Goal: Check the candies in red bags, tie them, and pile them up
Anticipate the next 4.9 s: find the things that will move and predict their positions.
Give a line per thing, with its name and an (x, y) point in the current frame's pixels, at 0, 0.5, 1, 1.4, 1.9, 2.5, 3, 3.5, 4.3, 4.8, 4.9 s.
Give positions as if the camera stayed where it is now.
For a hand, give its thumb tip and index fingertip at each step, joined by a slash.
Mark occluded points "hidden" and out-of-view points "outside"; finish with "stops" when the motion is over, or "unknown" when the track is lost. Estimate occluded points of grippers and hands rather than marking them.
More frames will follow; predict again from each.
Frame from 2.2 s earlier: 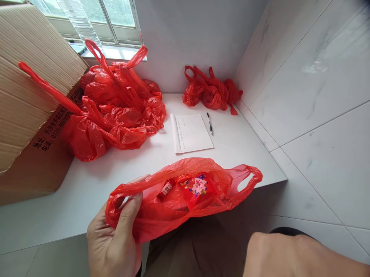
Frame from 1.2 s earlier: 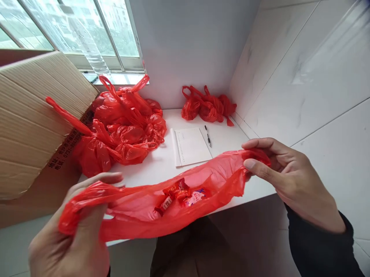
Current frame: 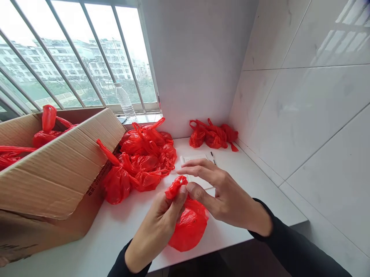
red plastic candy bag: (187, 225) (180, 223) (190, 228) (190, 227) (188, 228) (159, 194) (138, 161) stops
red plastic candy bag: (197, 137) (197, 137) (197, 137) (197, 137) (197, 137) (197, 137) (197, 137) (193, 135) (182, 205) (189, 213) (188, 213)
left hand: (190, 189)/(184, 210) (186, 193)/(185, 200) (169, 215)/(191, 196) (167, 219)/(173, 195) (169, 236)/(172, 213) (145, 179)/(144, 177) (154, 172)/(154, 163) (165, 182)/(167, 174) (178, 219)/(182, 205) (163, 217)/(168, 210) (161, 217)/(166, 206)
right hand: (188, 189)/(175, 179) (190, 204)/(190, 205) (187, 198)/(176, 194) (195, 195)/(192, 203) (208, 193)/(205, 198) (215, 195)/(211, 194) (212, 173)/(208, 175) (186, 137)/(188, 135) (197, 212)/(188, 202) (207, 202)/(202, 204) (209, 200)/(205, 202)

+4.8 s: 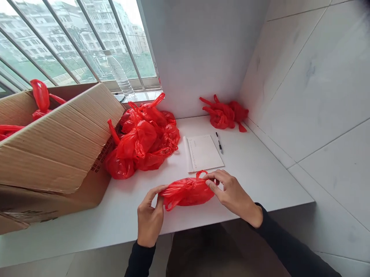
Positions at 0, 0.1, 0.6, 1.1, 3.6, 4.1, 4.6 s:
red plastic candy bag: (188, 192) (187, 192) (186, 191) (178, 193) (184, 207) (183, 213) (187, 214)
left hand: (163, 193)/(168, 187) (161, 194)/(166, 184) (160, 191)/(163, 183) (150, 191)/(149, 187) unknown
right hand: (208, 182)/(202, 183) (210, 180)/(205, 182) (218, 179)/(218, 184) (218, 179)/(219, 180) (223, 188)/(206, 168) (205, 214)/(188, 215) (203, 202)/(205, 207)

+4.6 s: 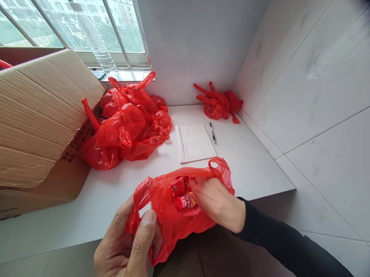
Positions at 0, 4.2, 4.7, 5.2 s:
red plastic candy bag: (179, 208) (180, 209) (170, 205) (166, 198)
right hand: (195, 193)/(197, 198) (213, 199)/(202, 196) (231, 168)/(224, 151) (237, 147)/(234, 141)

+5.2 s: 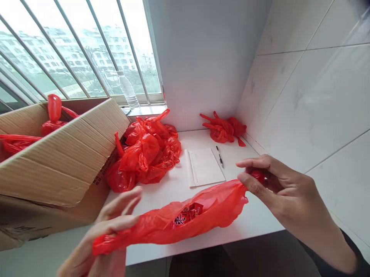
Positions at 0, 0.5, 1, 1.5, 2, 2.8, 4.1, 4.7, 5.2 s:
red plastic candy bag: (185, 218) (205, 227) (199, 229) (196, 224) (198, 225) (190, 215) (138, 140) (140, 136) (140, 136)
red plastic candy bag: (219, 133) (219, 133) (219, 133) (219, 133) (219, 133) (219, 133) (219, 133) (217, 133) (198, 192)
right hand: (239, 175)/(237, 170) (211, 211)/(202, 205) (208, 191)/(203, 196) (199, 189)/(187, 185) (194, 196)/(193, 200) (211, 188)/(214, 198) (217, 144)/(217, 143) (218, 134)/(217, 130) (214, 190)/(209, 188)

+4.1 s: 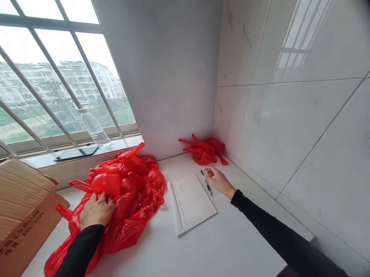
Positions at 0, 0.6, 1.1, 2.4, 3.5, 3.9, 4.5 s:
red plastic candy bag: (202, 156) (201, 163) (191, 255) outside outside outside outside
left hand: (114, 195)/(108, 193) (135, 242)/(137, 228) (176, 260)/(172, 243) outside/(170, 269) outside outside outside
right hand: (204, 174)/(204, 172) (202, 164)/(200, 158) (210, 248)/(203, 245) (218, 263)/(218, 263) outside outside/(202, 249) outside

